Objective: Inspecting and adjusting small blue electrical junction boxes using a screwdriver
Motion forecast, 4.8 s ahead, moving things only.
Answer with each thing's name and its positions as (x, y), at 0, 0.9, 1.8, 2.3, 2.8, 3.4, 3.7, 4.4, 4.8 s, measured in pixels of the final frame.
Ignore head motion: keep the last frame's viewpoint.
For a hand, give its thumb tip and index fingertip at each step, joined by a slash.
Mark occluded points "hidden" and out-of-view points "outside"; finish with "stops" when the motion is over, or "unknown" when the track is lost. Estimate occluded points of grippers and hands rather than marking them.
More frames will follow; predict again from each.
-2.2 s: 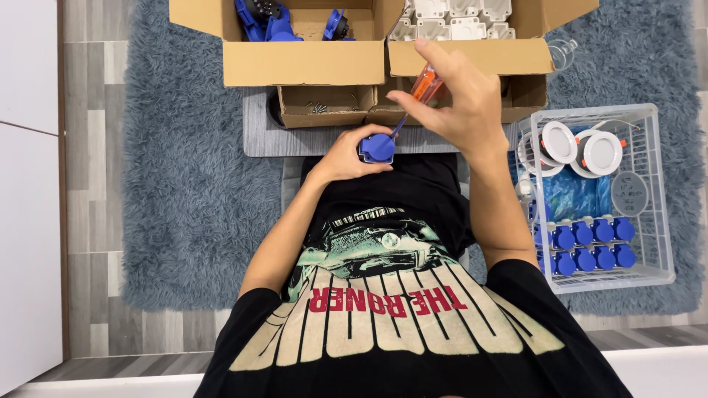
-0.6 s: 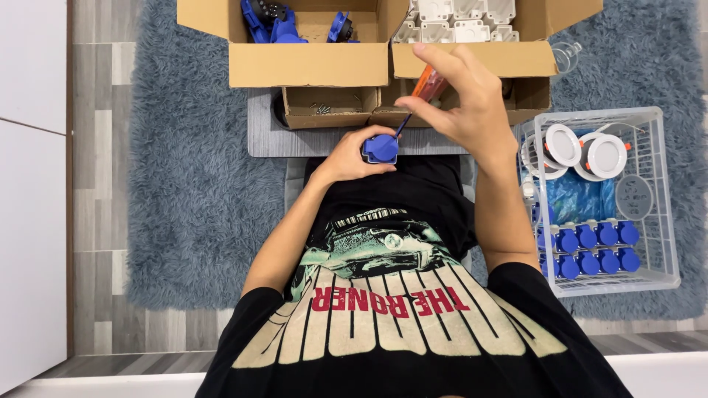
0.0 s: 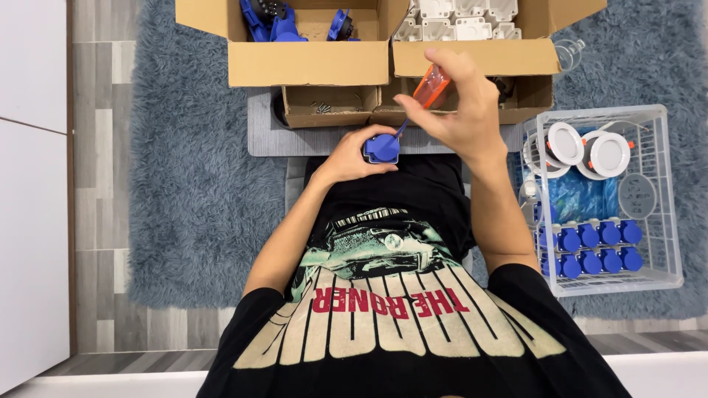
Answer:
orange-handled screwdriver: (424, 95) (424, 105) (401, 90) (393, 102) (391, 110) (430, 109) (440, 111) (451, 109) (453, 109)
left hand: (390, 171)/(393, 135) (390, 172)/(392, 137) (396, 165)/(371, 132) (393, 167)/(387, 136) (376, 170)/(384, 130) (375, 157)/(366, 124) (349, 119)/(341, 92) (345, 109)/(346, 104) (338, 111)/(342, 110)
right hand: (400, 95)/(430, 51) (417, 115)/(425, 65) (408, 97)/(435, 73) (396, 104)/(410, 84) (398, 113)/(413, 93) (459, 106)/(484, 90) (485, 107)/(510, 92) (502, 107)/(525, 93) (506, 107)/(528, 92)

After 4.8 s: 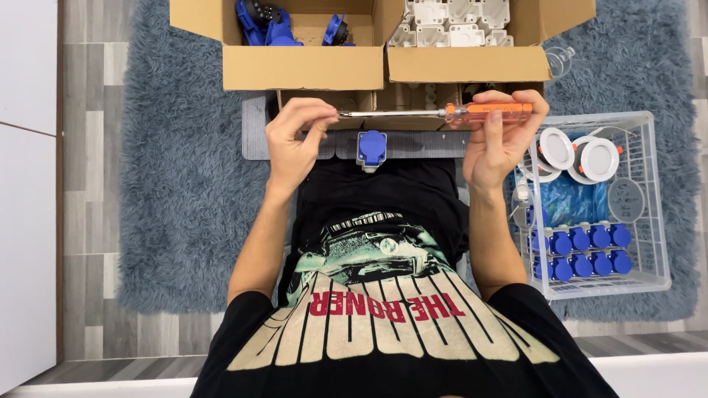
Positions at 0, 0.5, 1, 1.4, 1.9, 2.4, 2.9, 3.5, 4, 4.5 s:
orange-handled screwdriver: (448, 112) (449, 115) (451, 130) (450, 128) (448, 129) (454, 135) (445, 143) (447, 145) (448, 145) (459, 126)
left hand: (334, 113)/(338, 112) (332, 121)/(333, 114) (346, 128)/(346, 122) (344, 127)/(344, 121) (344, 131)/(344, 124) (352, 142)/(351, 136) (350, 149)/(352, 140) (354, 154)/(362, 154) (355, 156)/(364, 154) (368, 155)/(368, 134)
right hand: (501, 110)/(523, 94) (504, 112)/(525, 97) (496, 131)/(515, 119) (498, 128)/(519, 116) (490, 133)/(516, 118) (489, 138)/(521, 122) (476, 148)/(509, 131) (477, 146)/(517, 116) (477, 144)/(521, 111) (488, 119)/(541, 80)

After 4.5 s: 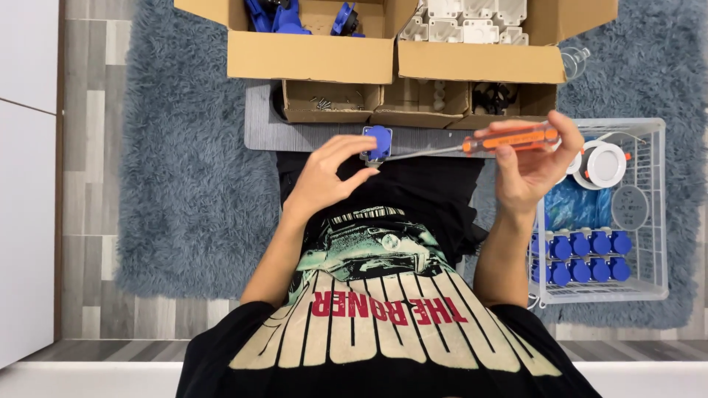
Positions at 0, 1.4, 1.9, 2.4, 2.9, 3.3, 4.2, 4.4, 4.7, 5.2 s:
orange-handled screwdriver: (469, 146) (425, 90) (425, 89) (417, 97) (415, 98) (416, 91) (417, 92) (414, 95) (415, 102) (417, 95)
left hand: (375, 167)/(377, 147) (388, 161)/(379, 123) (389, 172)/(388, 131) stops
right hand: (499, 141)/(555, 109) (437, 89)/(452, 37) (398, 84)/(422, 34) (410, 109)/(409, 55) (426, 110)/(403, 48) (398, 92)/(413, 45) (398, 88)/(416, 43) (389, 89)/(407, 33) (428, 112)/(406, 47) (381, 90)/(409, 35)

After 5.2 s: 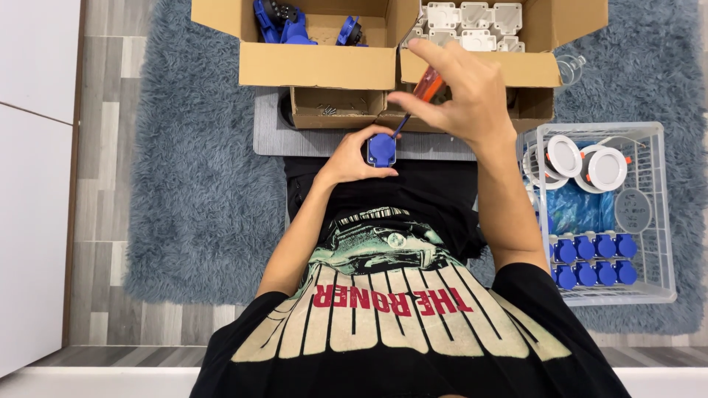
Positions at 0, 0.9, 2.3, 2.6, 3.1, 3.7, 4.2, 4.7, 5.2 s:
orange-handled screwdriver: (420, 95) (419, 96) (388, 196) (381, 196) (389, 192) (385, 199) (387, 204) (397, 202) (463, 156)
left hand: (392, 176)/(393, 137) (391, 176)/(392, 137) (374, 150)/(387, 140) (371, 146)/(384, 137) (379, 157)/(392, 150) (375, 147)/(386, 145) (379, 150)/(391, 146) (367, 143)/(385, 148) (335, 137)/(346, 135)
right hand: (387, 92)/(412, 41) (397, 89)/(412, 43) (364, 188)/(380, 186) (361, 189)/(376, 189) (367, 184)/(381, 187) (367, 182)/(379, 192) (368, 185)/(378, 194) (373, 189)/(388, 197) (492, 149)/(484, 123)

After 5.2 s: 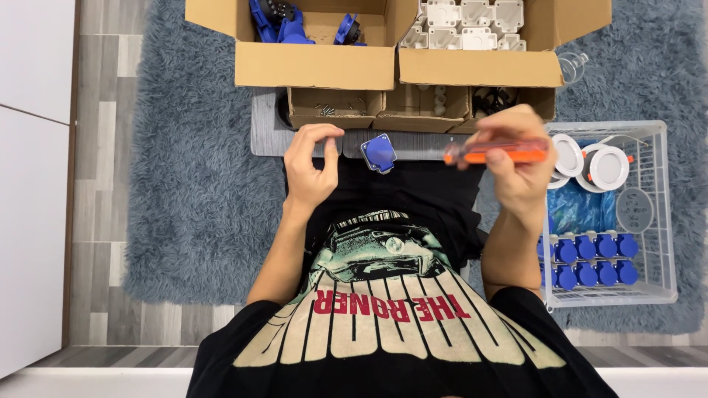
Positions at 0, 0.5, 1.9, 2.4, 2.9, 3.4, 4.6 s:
orange-handled screwdriver: (462, 156) (429, 98) (426, 102) (438, 101) (443, 102) (446, 112) (449, 131)
left hand: (332, 136)/(343, 134) (344, 145)/(348, 138) (339, 112)/(339, 92) (339, 104)/(343, 94) (336, 113)/(338, 101) (338, 123)/(345, 115) (285, 158)/(275, 154)
right hand: (492, 148)/(483, 122) (453, 102)/(483, 84) (461, 98)/(477, 85) (485, 99)/(502, 87) (490, 99)/(511, 84) (480, 116)/(510, 93) (492, 123)/(525, 89)

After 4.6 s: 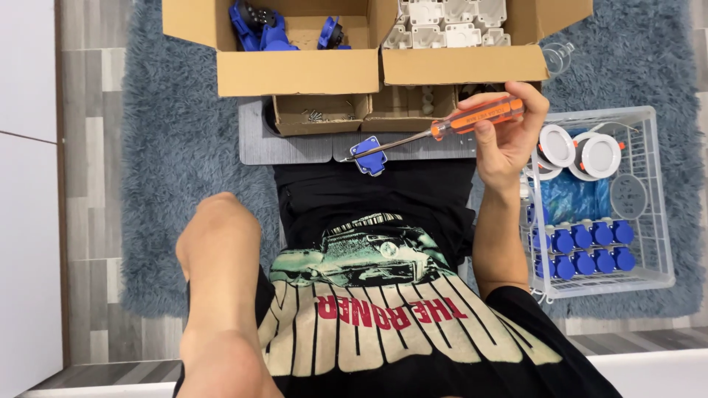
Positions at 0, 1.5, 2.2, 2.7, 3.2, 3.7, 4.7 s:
orange-handled screwdriver: (440, 129) (438, 123) (428, 134) (421, 133) (426, 132) (418, 131) (412, 134)
left hand: (275, 165)/(265, 162) (354, 159)/(353, 156) (392, 173)/(389, 140) (391, 168)/(389, 140) (388, 163)/(381, 133) (390, 162)/(382, 135) (389, 162)/(382, 140)
right hand: (483, 119)/(515, 83) (451, 118)/(484, 82) (437, 136)/(447, 98) (428, 140)/(433, 101) (400, 136)/(433, 93) (408, 141)/(420, 94) (390, 135)/(407, 98)

